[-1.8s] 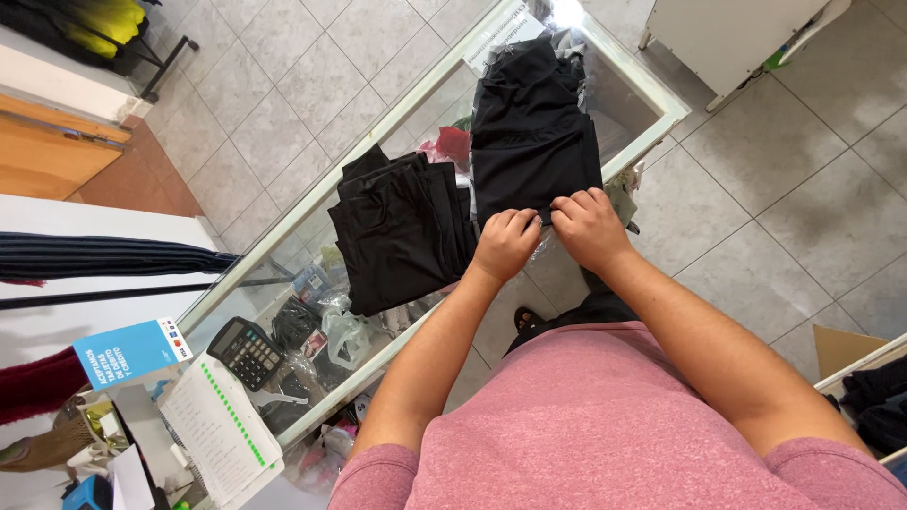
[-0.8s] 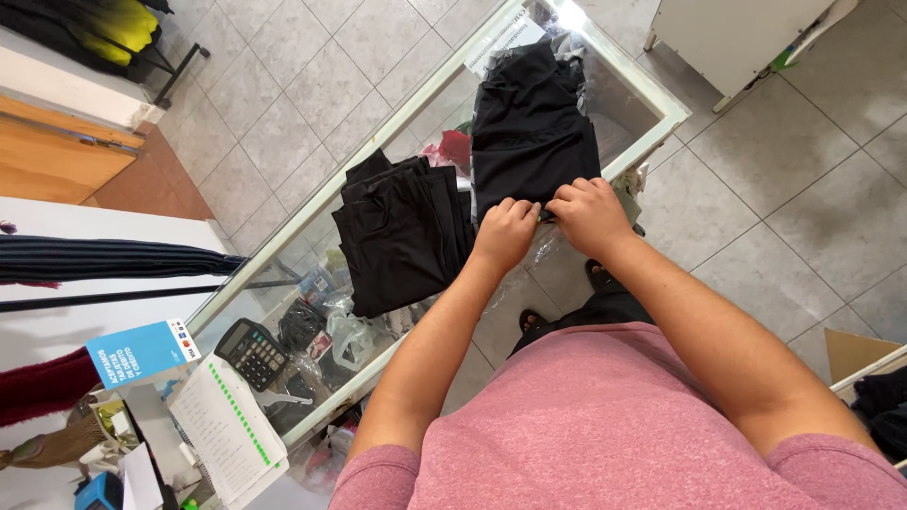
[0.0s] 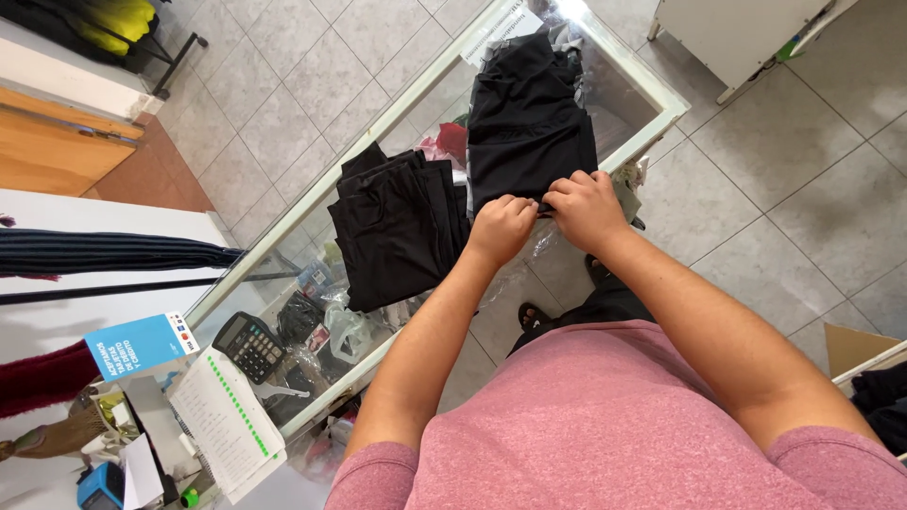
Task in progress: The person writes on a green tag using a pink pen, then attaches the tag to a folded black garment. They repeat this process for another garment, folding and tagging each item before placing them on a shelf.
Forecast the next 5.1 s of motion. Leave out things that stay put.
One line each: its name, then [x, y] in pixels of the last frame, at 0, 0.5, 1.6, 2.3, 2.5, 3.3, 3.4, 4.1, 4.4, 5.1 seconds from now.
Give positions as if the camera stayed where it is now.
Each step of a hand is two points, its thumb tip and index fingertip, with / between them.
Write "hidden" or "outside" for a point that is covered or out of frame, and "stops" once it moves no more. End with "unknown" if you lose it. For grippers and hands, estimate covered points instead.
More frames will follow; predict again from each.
left hand: [533, 210]/[534, 207] [533, 211]/[536, 201] [546, 216]/[544, 210] [747, 189]/[738, 150] [875, 129]/[868, 102] outside outside outside outside outside
right hand: [553, 214]/[551, 203] [554, 214]/[551, 205] [731, 377]/[729, 378] [904, 256]/[891, 255] outside outside outside outside outside outside

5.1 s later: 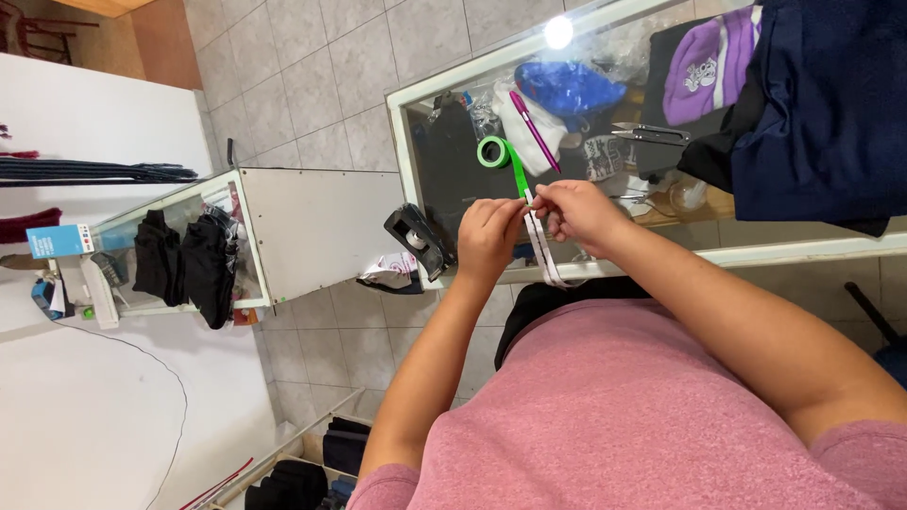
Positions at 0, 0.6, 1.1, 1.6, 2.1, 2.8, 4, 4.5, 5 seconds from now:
small green tag: [530, 207] [502, 265] [451, 325] [420, 355] [416, 358] [420, 357] [507, 330] [527, 319] [522, 312]
left hand: [526, 207]/[524, 199] [497, 269]/[499, 262] [448, 328]/[449, 323] [416, 361]/[421, 352] [411, 362]/[417, 355] [414, 361]/[421, 353] [505, 334]/[508, 323] [523, 326]/[525, 315] [520, 323]/[522, 311]
right hand: [538, 189]/[533, 205] [506, 259]/[504, 261] [436, 305]/[437, 304] [425, 267]/[432, 268] [438, 278]/[444, 278] [456, 280]/[460, 283] [511, 335]/[509, 324] [531, 325]/[531, 310] [529, 316]/[528, 306]

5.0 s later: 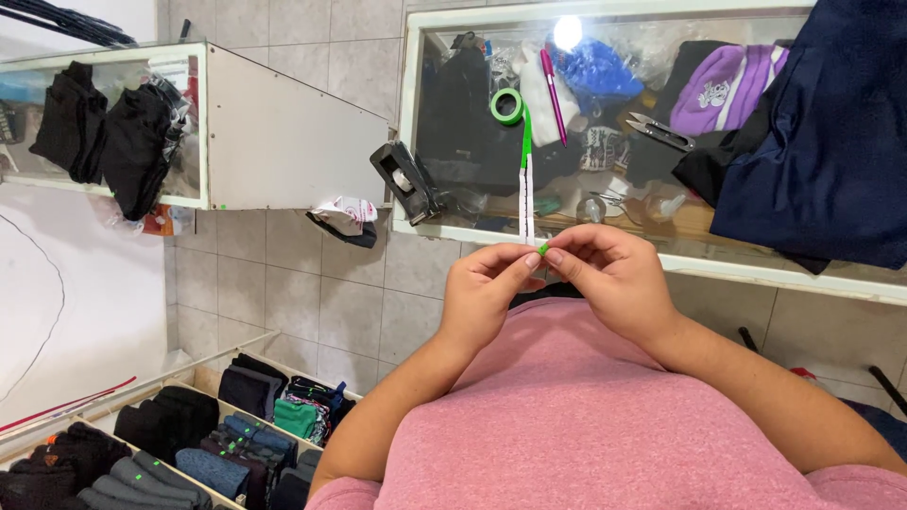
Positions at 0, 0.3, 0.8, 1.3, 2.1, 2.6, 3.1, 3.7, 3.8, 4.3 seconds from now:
stack of folded black garments: [139, 149] [139, 149] [139, 149] [139, 149] [139, 149] [139, 149] [139, 149] [120, 141] [125, 138] [156, 142]
small green tag: [543, 248] [541, 248] [538, 248] [418, 281] [144, 345] [71, 272] [83, 232] hidden hidden hidden
left hand: [539, 257]/[542, 247] [542, 255]/[544, 247] [539, 261]/[542, 250] [423, 290]/[423, 283] [129, 347]/[139, 346] [70, 297]/[86, 297] [81, 217]/[74, 207] [59, 185]/[66, 181] [62, 184]/[67, 178] [97, 173]/[92, 164]
right hand: [548, 253]/[549, 243] [546, 250]/[546, 243] [539, 246]/[542, 242] [415, 286]/[415, 283] [155, 338]/[153, 341] [73, 269]/[73, 271] [85, 231]/[87, 232] [64, 223]/[66, 220] [60, 218]/[60, 215] [80, 207]/[78, 204]

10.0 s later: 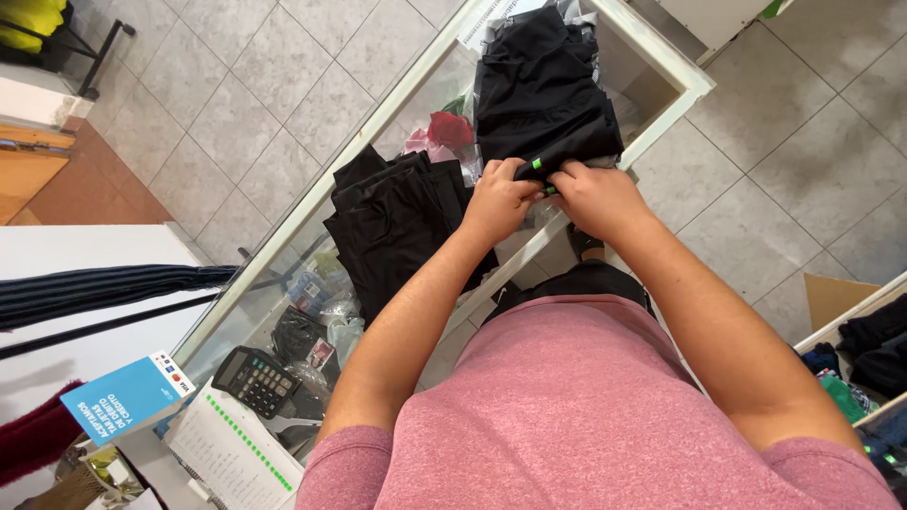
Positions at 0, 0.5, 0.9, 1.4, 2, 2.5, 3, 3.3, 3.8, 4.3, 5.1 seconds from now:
stack of folded black garments: [544, 93] [544, 96] [544, 97] [549, 113] [554, 105] [547, 104] [551, 107] [555, 115] [564, 104] [558, 116] [557, 114]
left hand: [539, 195]/[537, 190] [540, 199]/[535, 196] [542, 203]/[536, 197] [549, 219]/[539, 202] [543, 212]/[537, 184] [520, 197]/[493, 180] [526, 193]/[507, 163] [538, 160]/[512, 127] [564, 145]/[540, 108] [511, 80]/[497, 52] [517, 45]/[509, 41]
right hand: [557, 196]/[563, 187] [554, 200]/[561, 195] [561, 199]/[569, 203] [574, 212]/[573, 212] [641, 152]/[592, 177] [592, 158]/[588, 142] [604, 164]/[615, 107] [581, 92]/[585, 37] [561, 3]/[563, 7] [561, 51]/[556, 34] [578, 36]/[574, 14]

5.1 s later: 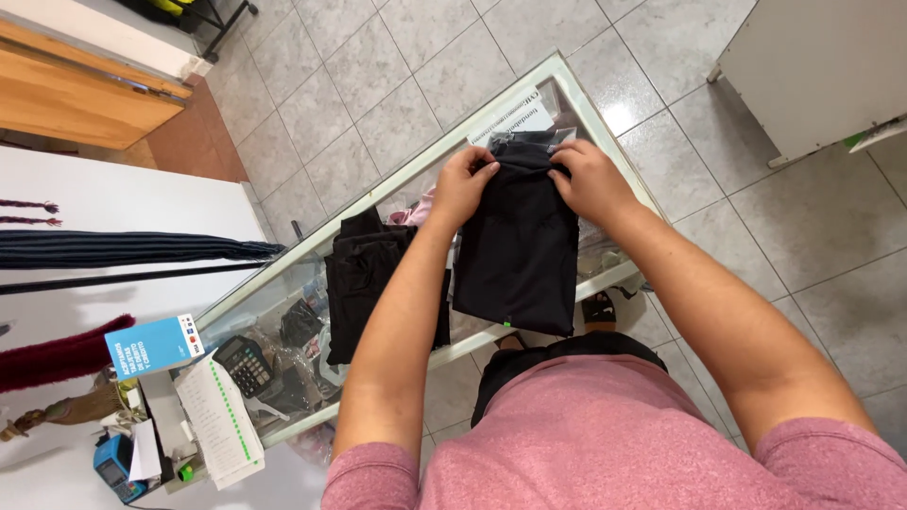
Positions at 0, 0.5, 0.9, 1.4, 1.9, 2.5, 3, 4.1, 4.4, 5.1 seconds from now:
stack of folded black garments: [519, 237] [520, 241] [518, 237] [526, 265] [525, 359] [564, 487] outside outside outside [712, 453]
left hand: [497, 168]/[493, 163] [527, 205]/[515, 171] [501, 234]/[458, 214] [506, 276]/[496, 253] [495, 341]/[500, 304] [536, 450]/[566, 416] outside outside outside [716, 447]/[718, 445]
right hand: [553, 175]/[551, 157] [531, 198]/[534, 165] [531, 258]/[566, 214] [525, 271]/[548, 256] [527, 373]/[556, 332] outside/[628, 500] outside outside outside [687, 473]/[702, 470]

